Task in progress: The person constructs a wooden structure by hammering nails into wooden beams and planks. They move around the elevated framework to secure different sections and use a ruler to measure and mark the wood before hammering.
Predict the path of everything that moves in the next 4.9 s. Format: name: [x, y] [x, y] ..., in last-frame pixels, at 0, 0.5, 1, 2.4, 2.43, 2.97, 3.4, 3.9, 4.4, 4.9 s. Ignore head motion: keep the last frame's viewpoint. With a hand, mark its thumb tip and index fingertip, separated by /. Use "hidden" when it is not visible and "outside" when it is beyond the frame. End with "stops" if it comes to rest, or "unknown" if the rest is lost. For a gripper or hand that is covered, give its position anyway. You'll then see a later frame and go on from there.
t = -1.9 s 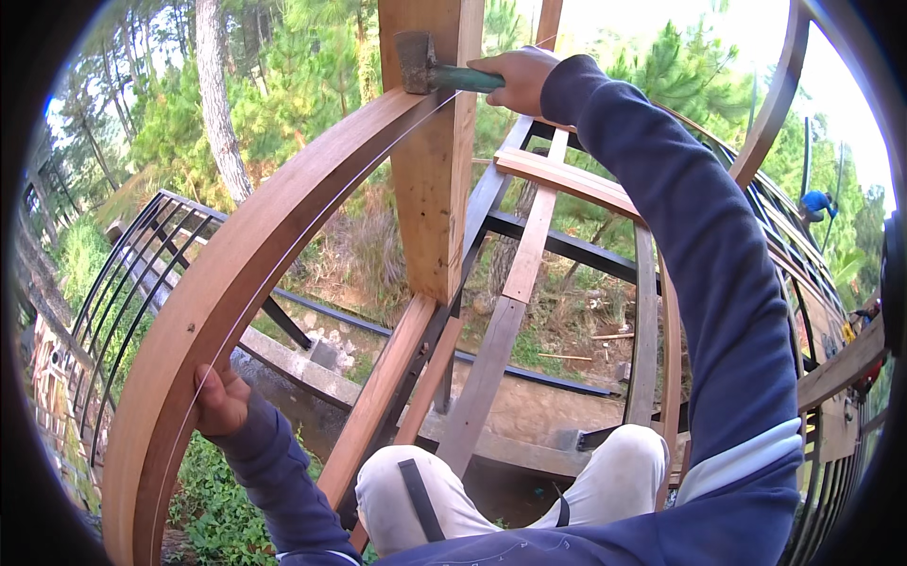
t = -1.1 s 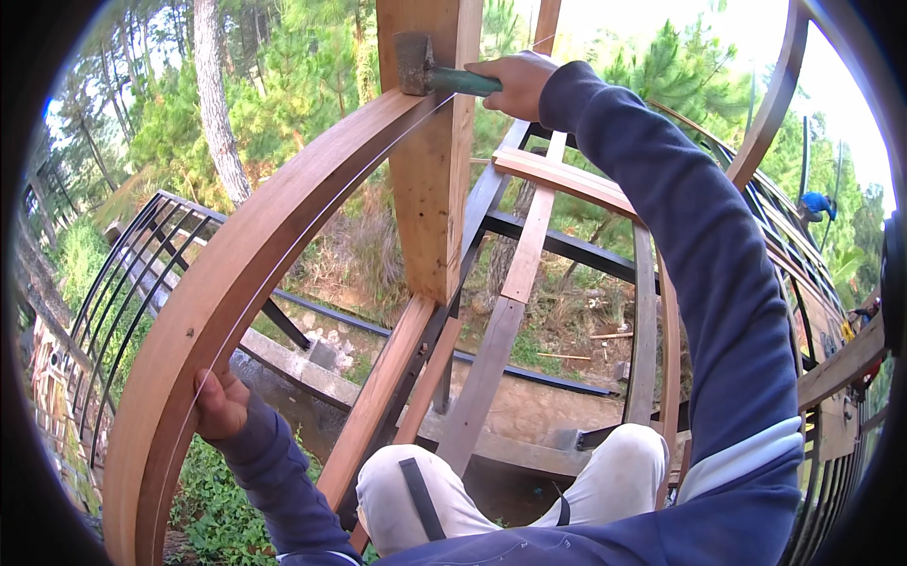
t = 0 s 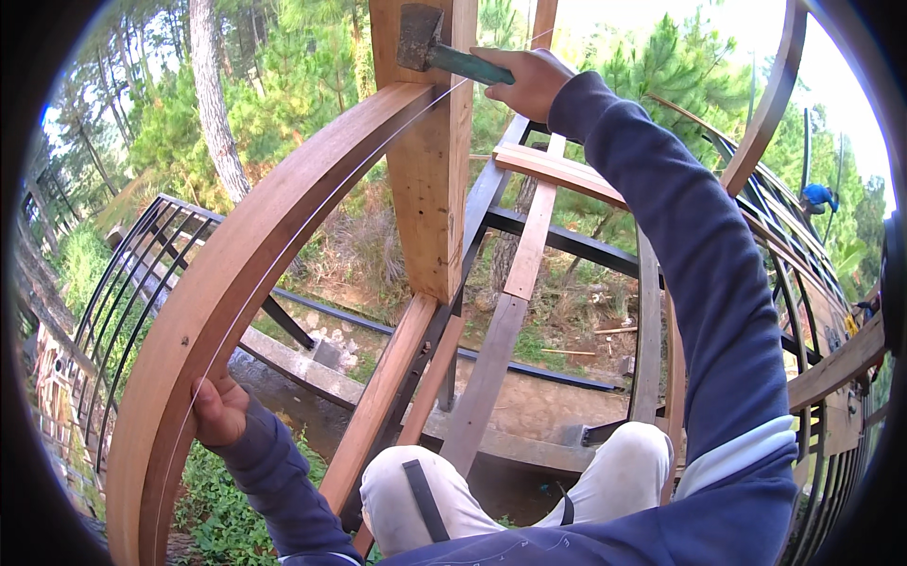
green-handled hatchet hammer: [442, 55] [561, 123] [661, 382] hidden hidden hidden hidden hidden hidden hidden
left hand: [193, 386]/[157, 357] [336, 415]/[310, 389] outside unknown
right hand: [492, 89]/[480, 51] [581, 168]/[580, 144] [716, 429]/[707, 401] unknown

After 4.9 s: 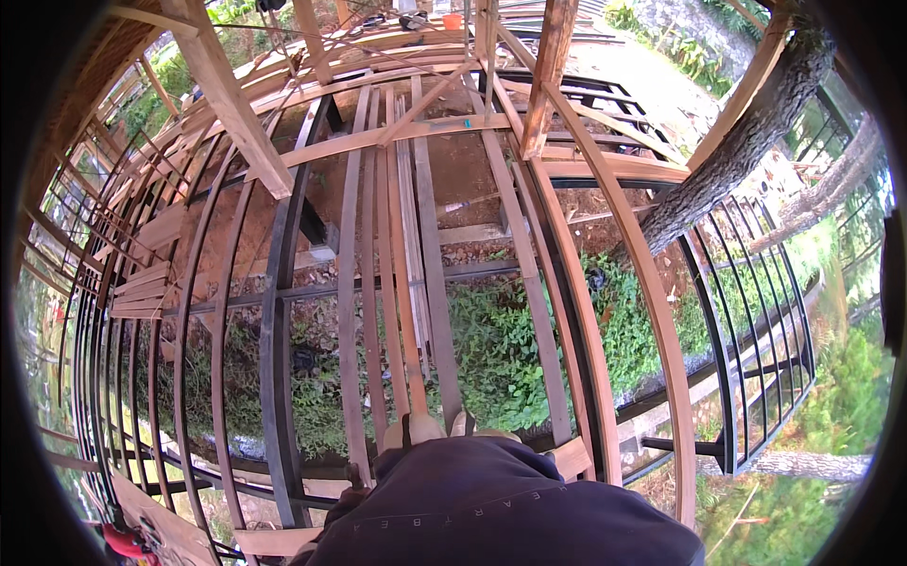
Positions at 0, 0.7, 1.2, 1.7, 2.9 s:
green-handled hatchet hammer: [356, 480] [348, 251] [417, 129] [361, 114] [206, 144]
left hand: [374, 486]/[367, 490] [355, 257]/[348, 256] [400, 123]/[399, 123] [349, 347]/[348, 354] [231, 274]/[237, 281]
right hand: [529, 453]/[531, 460] [475, 280]/[479, 277] [410, 148]/[413, 145] [356, 126]/[361, 126] [206, 153]/[207, 151]

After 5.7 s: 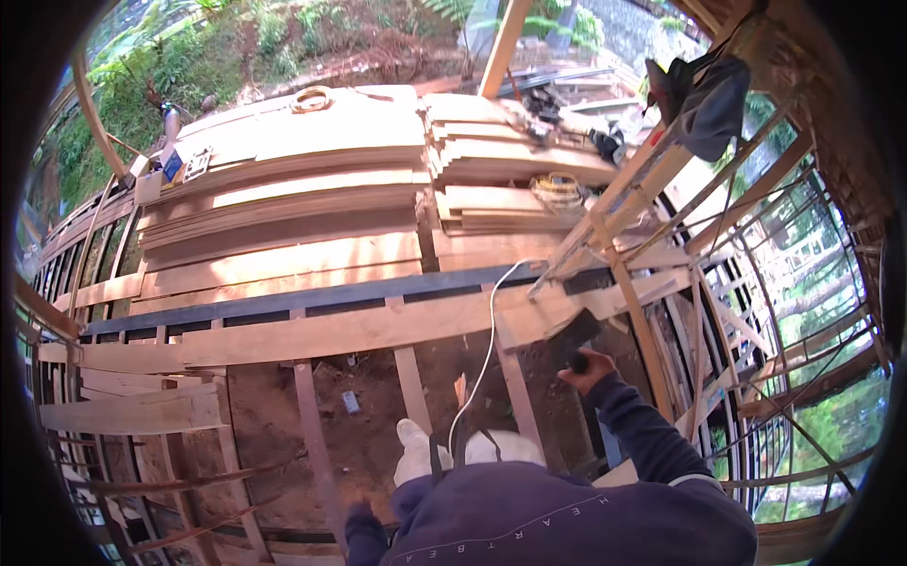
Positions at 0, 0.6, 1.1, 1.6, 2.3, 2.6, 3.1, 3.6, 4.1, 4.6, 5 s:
green-handled hatchet hammer: [575, 350] [555, 358] [552, 238] [578, 181] [627, 197] [649, 174] [663, 167] [646, 192] [644, 194] [645, 193] [673, 173]
small bunch of nails: hidden hidden hidden hidden hidden hidden hidden [687, 273] [684, 280] [695, 233] [702, 189]
left hand: [368, 498]/[364, 493] [366, 302]/[364, 306] [387, 228]/[384, 230] [477, 136]/[475, 137] [560, 147]/[557, 147] [639, 165]/[638, 172] [664, 167]/[663, 168] [647, 191]/[646, 192] [645, 192]/[645, 194] [647, 192]/[646, 194] [674, 173]/[673, 174]
right hand: [556, 371]/[567, 359] [547, 375]/[561, 373] [541, 238]/[553, 246] [569, 178]/[576, 186] [618, 191]/[620, 200] [645, 170]/[646, 178] [677, 212]/[676, 215] [682, 272]/[684, 274] [682, 279]/[683, 282] [683, 274]/[680, 274] [702, 189]/[700, 188]

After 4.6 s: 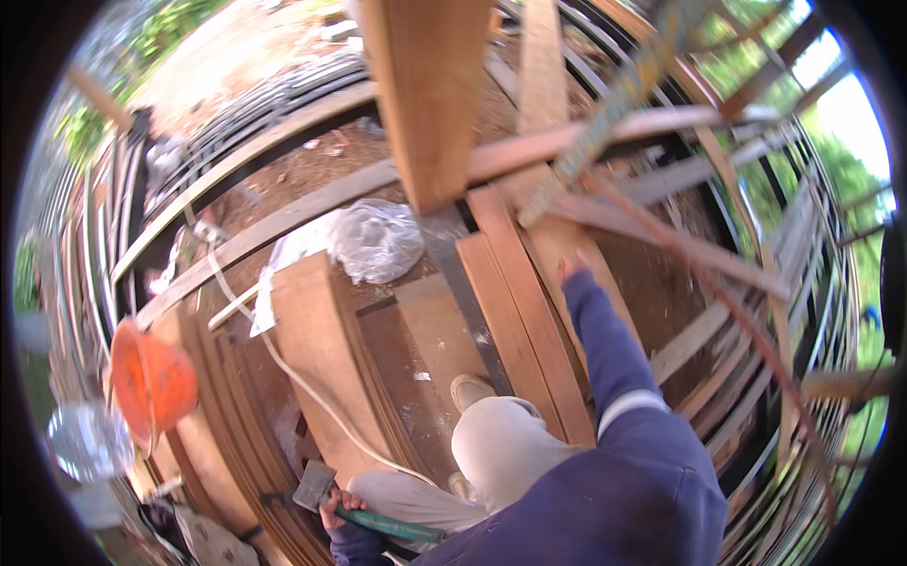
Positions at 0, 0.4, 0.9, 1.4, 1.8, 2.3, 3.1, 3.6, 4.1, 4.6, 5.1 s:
green-handled hatchet hammer: [346, 509] outside hidden hidden hidden hidden hidden hidden hidden hidden hidden
small bunch of nails: [529, 255] [170, 372] hidden hidden hidden hidden hidden hidden hidden hidden hidden
left hand: [331, 497]/[338, 496] outside unknown
right hand: [572, 254]/[571, 263] [176, 355]/[172, 358] unknown

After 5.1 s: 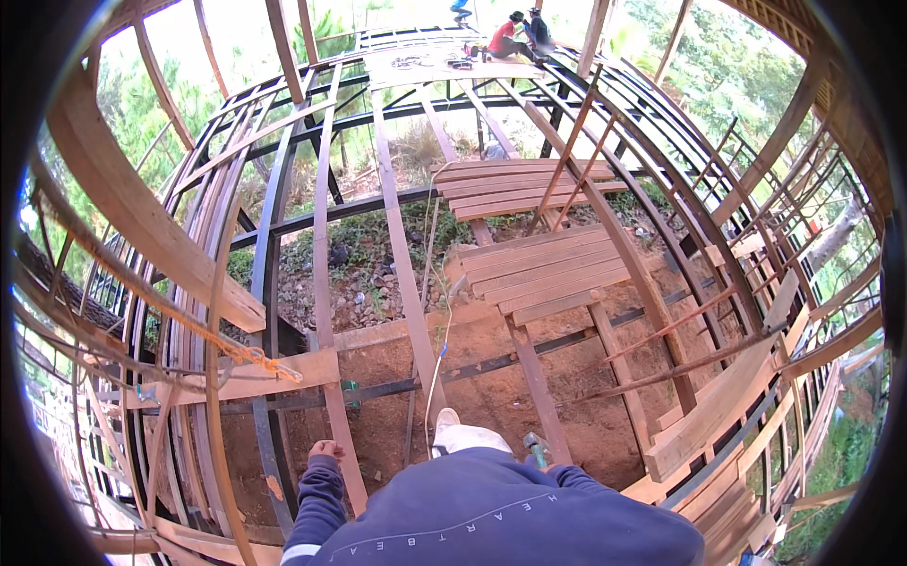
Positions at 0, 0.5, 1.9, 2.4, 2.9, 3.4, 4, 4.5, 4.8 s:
green-handled hatchet hammer: [537, 451] [513, 368] [417, 180] [355, 164] [343, 157] [332, 121] [314, 141] [297, 113] [217, 120]
left hand: [331, 441]/[333, 441] [333, 423]/[337, 427] [315, 290]/[314, 292] [250, 207]/[253, 209] [245, 196]/[246, 198] [236, 206]/[237, 207] [223, 155]/[224, 156] [240, 147]/[242, 149] [215, 138]/[221, 136]
right hand: [534, 471]/[543, 471] [511, 395]/[520, 396] [420, 185]/[430, 189] [349, 171]/[360, 175] [337, 162]/[348, 167] [324, 126]/[331, 131] [299, 146]/[305, 152] [296, 115]/[303, 116] [221, 119]/[223, 121]

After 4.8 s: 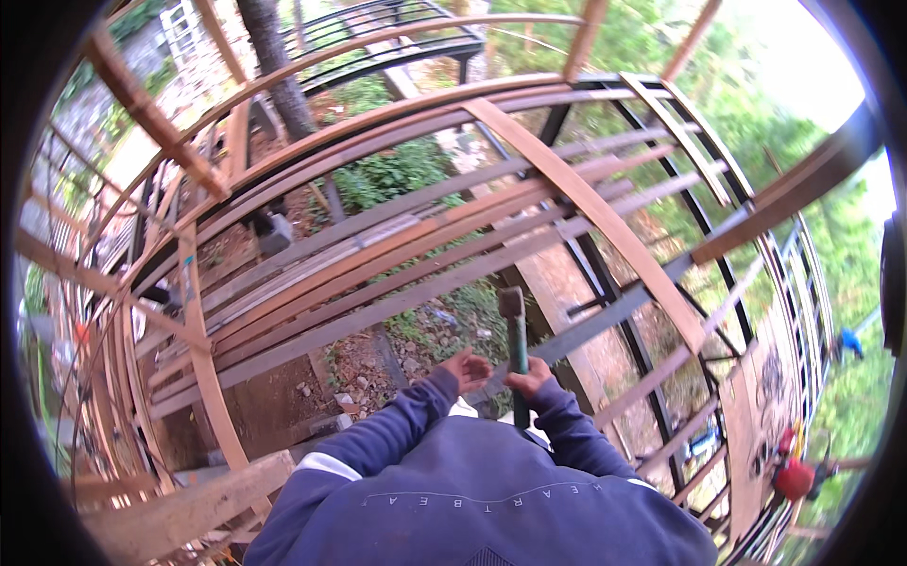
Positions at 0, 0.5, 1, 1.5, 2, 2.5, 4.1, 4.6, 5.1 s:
green-handled hatchet hammer: [516, 340] [317, 213] [251, 171] [247, 133] [345, 56] [423, 18] outside outside [578, 4]
small bunch of nails: hidden hidden hidden hidden [337, 89] hidden [519, 4] [538, 14] [557, 18]
left hand: [468, 348]/[482, 359] [350, 223]/[368, 222] [284, 185]/[298, 181] [284, 159]/[294, 160] [345, 86]/[348, 85] [411, 45]/[419, 44] [532, 6]/[536, 8] [549, 14]/[553, 16] [572, 20]/[576, 25]
right hand: [509, 382]/[510, 379] [342, 252]/[332, 237] [278, 181]/[262, 176] [261, 148]/[252, 137] [343, 65]/[345, 62] [411, 28]/[414, 27] outside outside [566, 0]/outside

